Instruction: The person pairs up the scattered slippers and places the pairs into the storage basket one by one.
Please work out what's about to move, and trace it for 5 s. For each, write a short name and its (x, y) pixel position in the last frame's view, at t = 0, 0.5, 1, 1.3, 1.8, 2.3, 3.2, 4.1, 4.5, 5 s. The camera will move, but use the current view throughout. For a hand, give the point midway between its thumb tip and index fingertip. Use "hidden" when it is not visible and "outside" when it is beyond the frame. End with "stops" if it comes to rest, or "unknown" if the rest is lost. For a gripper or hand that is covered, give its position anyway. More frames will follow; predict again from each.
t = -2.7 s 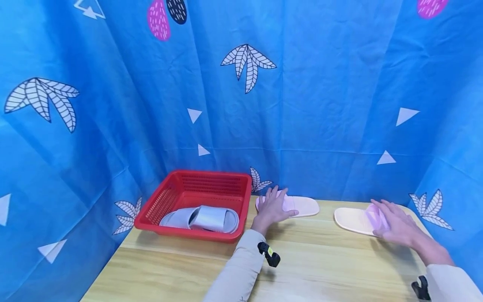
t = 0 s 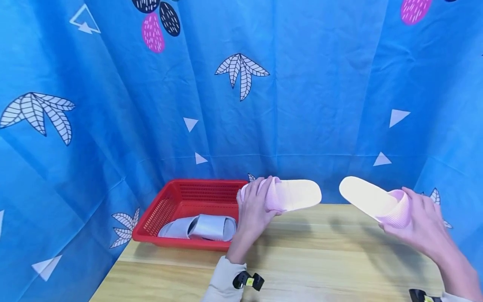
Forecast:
pink slipper: (282, 195) (267, 191) (256, 188) (253, 187) (252, 186) (257, 188) (269, 194) (275, 197) (279, 199) (286, 203)
pink slipper: (382, 205) (390, 204) (393, 201) (397, 199) (398, 197) (384, 199) (368, 204) (360, 206) (354, 206) (347, 208)
left hand: (274, 195) (256, 193) (242, 191) (239, 190) (237, 190) (241, 192) (255, 197) (261, 200) (266, 201) (273, 204)
right hand: (390, 208) (402, 210) (407, 210) (408, 208) (413, 205) (397, 205) (372, 206) (360, 209) (357, 207) (351, 213)

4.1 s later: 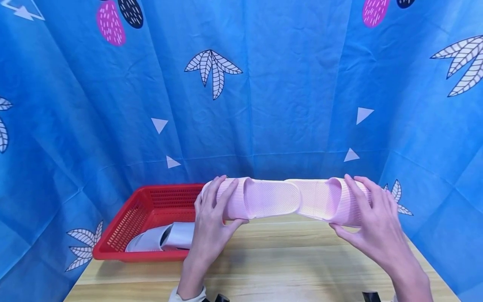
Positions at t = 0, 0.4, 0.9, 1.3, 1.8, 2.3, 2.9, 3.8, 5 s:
pink slipper: (253, 198) (257, 200) (264, 203) (269, 205) (270, 205) (273, 207) (276, 211) (278, 216) (281, 215)
pink slipper: (334, 200) (329, 201) (322, 204) (320, 204) (318, 205) (312, 208) (302, 213) (296, 219) (296, 221)
left hand: (239, 202) (244, 203) (251, 205) (257, 207) (258, 208) (262, 211) (266, 214) (270, 219) (264, 219)
right hand: (334, 203) (332, 202) (326, 208) (324, 208) (321, 210) (313, 212) (302, 217) (297, 223) (298, 223)

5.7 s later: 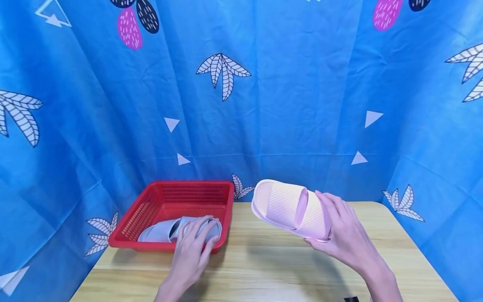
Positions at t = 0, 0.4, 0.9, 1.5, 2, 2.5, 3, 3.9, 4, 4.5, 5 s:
pink slipper: (290, 207) (294, 205) (295, 205) (296, 205) (296, 205) (294, 204) (278, 199) (232, 196) (226, 195) (201, 192) (188, 196)
pink slipper: (307, 215) (311, 213) (312, 213) (313, 213) (312, 214) (311, 212) (295, 206) (247, 200) (242, 200) (215, 195) (200, 198)
left hand: (216, 230) (191, 234) (174, 240) stops
right hand: (310, 218) (313, 217) (314, 216) (316, 217) (315, 217) (313, 216) (295, 208) (248, 202) (243, 202) (217, 198) (200, 200)

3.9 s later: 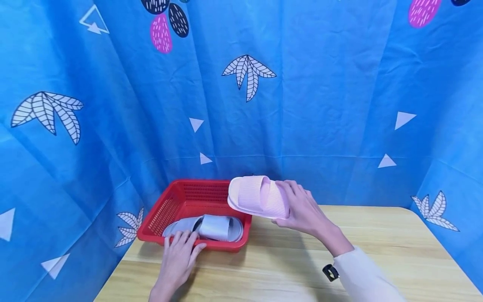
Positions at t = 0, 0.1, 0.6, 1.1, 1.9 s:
pink slipper: (255, 195) (250, 195) (224, 191) (211, 195) (201, 201)
pink slipper: (270, 200) (265, 200) (238, 195) (223, 196) (212, 200)
right hand: (272, 202) (266, 202) (240, 197) (223, 199) (211, 203)

